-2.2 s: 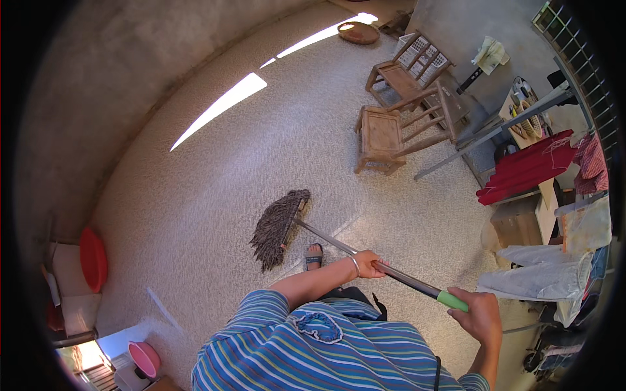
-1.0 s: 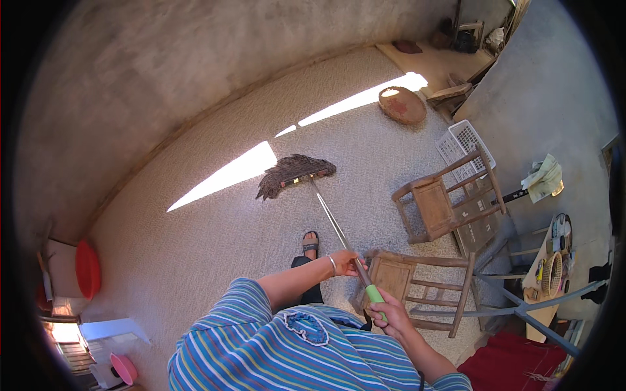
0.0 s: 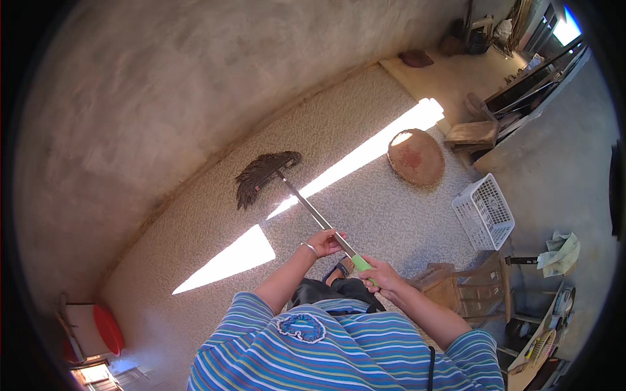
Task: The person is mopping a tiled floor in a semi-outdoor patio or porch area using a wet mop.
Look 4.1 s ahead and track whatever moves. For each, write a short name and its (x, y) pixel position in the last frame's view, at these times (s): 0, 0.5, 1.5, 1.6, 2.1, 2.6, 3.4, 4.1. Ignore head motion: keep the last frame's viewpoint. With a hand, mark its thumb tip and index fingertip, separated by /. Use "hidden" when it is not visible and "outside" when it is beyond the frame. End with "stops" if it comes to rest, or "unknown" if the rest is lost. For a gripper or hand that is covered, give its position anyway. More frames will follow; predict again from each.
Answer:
string mop with steel handle and green grip: (303, 202) (307, 153) (375, 77) (375, 85) (347, 157) (377, 241) (439, 224) (392, 233)
left hand: (336, 229)/(339, 231) (324, 177)/(331, 180) (382, 114)/(380, 115) (373, 118)/(371, 120) (336, 218)/(334, 220) (335, 292)/(328, 294) (401, 256)/(398, 256) (317, 300)/(313, 302)
right hand: (361, 276)/(358, 259) (392, 195)/(388, 187) (376, 111)/(383, 114) (367, 120)/(377, 122) (313, 260)/(330, 257) (271, 316)/(286, 317) (373, 242)/(380, 253) (271, 317)/(285, 326)

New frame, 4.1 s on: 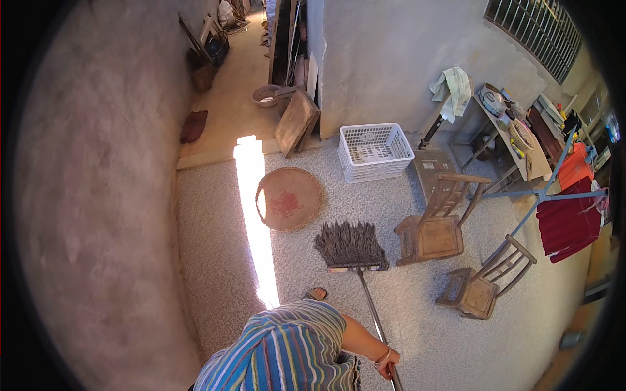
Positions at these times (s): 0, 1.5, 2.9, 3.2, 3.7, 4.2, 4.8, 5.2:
string mop with steel handle and green grip: (367, 293) (481, 282) (393, 343) (369, 338) (429, 267) (453, 254) (383, 348) (451, 361)
small wooden chair: (440, 225) (448, 218) (385, 180) stops
left hand: (397, 366)/(397, 370) (440, 192)/(435, 181) (357, 388)/outside (313, 386)/(310, 385) (403, 302)/(400, 300) (430, 276)/(422, 279) (322, 362)/(311, 360) (424, 353)/(420, 354)
right hand: outside (530, 344)/(536, 331) unknown

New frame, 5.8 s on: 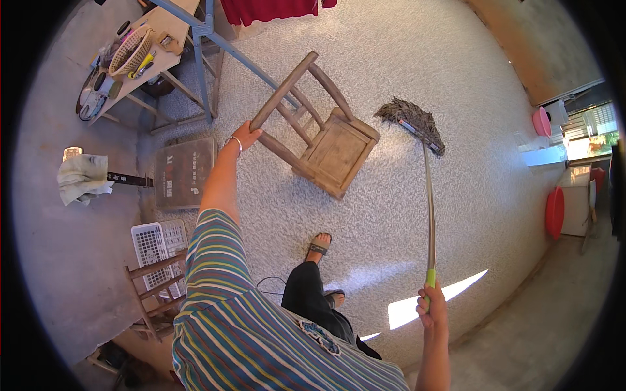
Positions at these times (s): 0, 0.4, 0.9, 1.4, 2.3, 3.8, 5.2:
string mop with steel handle and green grip: (429, 186) (433, 192) (422, 217) (375, 279) (389, 179) (366, 52) (397, 35)
small wooden chair: (323, 135) (293, 173) (228, 228) (221, 229) (221, 229) hidden hidden
left hand: (263, 134)/(255, 127) (241, 211)/(230, 211) (201, 286)/(188, 283) (396, 315)/(394, 314) (408, 221)/(408, 224) (391, 86)/(392, 90) (404, 69)/(409, 75)
right hand: (427, 286)/(429, 282) (441, 290)/(443, 287) (421, 340)/(427, 321) outside (475, 332)/(478, 318) (471, 109)/(465, 103) (502, 68)/(496, 54)

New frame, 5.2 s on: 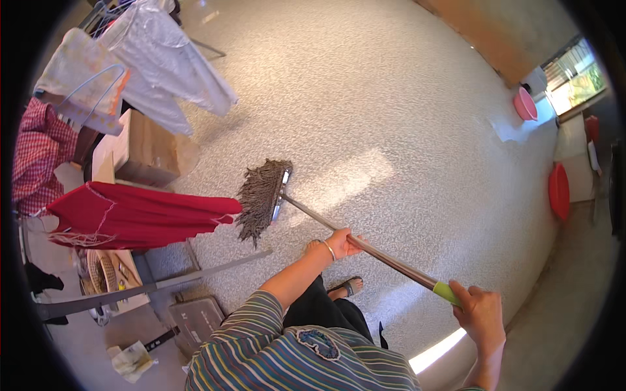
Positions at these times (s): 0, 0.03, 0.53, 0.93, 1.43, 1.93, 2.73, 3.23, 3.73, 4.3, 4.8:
string mop with steel handle and green grip: (328, 224) (338, 227) (437, 285) (489, 263) (520, 169) (531, 124) (532, 86) (533, 69) (544, 104) (559, 132) (563, 130)
left hand: (352, 228)/(360, 234) (361, 235)/(368, 242) (421, 323)/(417, 330) (446, 290)/(444, 295) (444, 181)/(446, 185) (488, 148)/(490, 151) (515, 103)/(516, 107) (522, 87)/(522, 91) (541, 126)/(542, 125) (556, 151)/(556, 150) (556, 144)/(556, 143)
right hand: (459, 307)/(458, 286) (461, 320)/(463, 299) outside (461, 348)/(461, 344) (508, 224)/(507, 226) (530, 157)/(530, 158) (533, 108)/(533, 109) (535, 89)/(534, 89) (568, 121)/(565, 126) (576, 137)/(573, 142) (569, 130)/(568, 134)

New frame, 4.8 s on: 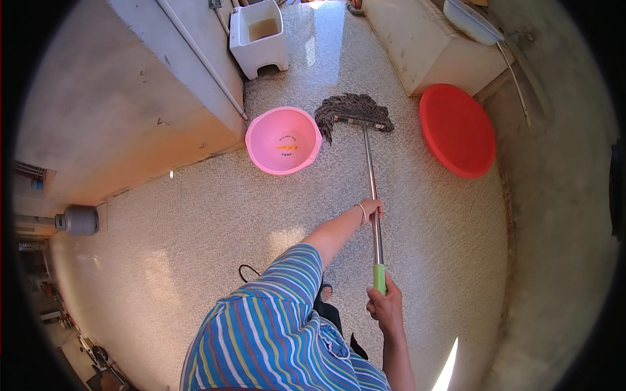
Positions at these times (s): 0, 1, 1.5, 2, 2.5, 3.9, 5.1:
string mop with steel handle and green grip: (372, 174) (324, 123) (385, 224) (409, 352) (487, 334) (476, 369) outside
left hand: (382, 204)/(381, 209) (342, 152)/(343, 156) (378, 269)/(377, 272) (357, 384)/(350, 387) (423, 332)/(420, 334) (446, 371)/(444, 375) outside
right hand: (374, 292)/(380, 275) (351, 213)/(356, 200) (393, 357)/(403, 341) outside (437, 371)/(439, 366) outside outside

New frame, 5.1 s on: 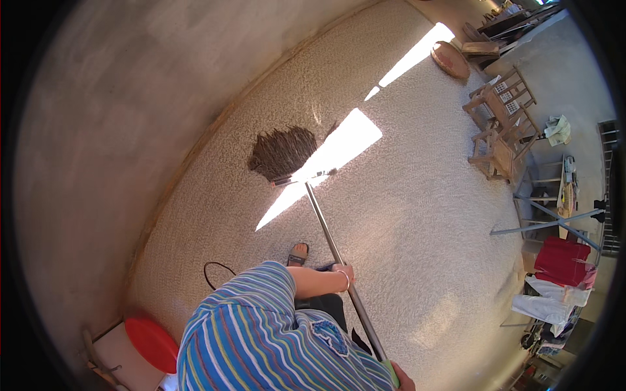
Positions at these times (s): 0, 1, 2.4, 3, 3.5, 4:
string mop with steel handle and green grip: (326, 232) (383, 81) (411, 21) (325, 54) (217, 122) (149, 211)
left hand: (349, 267)/(351, 269) (393, 115)/(396, 121) (440, 37)/(440, 40) (350, 43)/(351, 43) (309, 144)/(307, 146) (328, 200)/(326, 199)
right hand: (392, 374)/(396, 361) (457, 149)/(451, 144) (501, 31)/(492, 29) outside (285, 43)/(271, 54) (180, 141)/(178, 148)

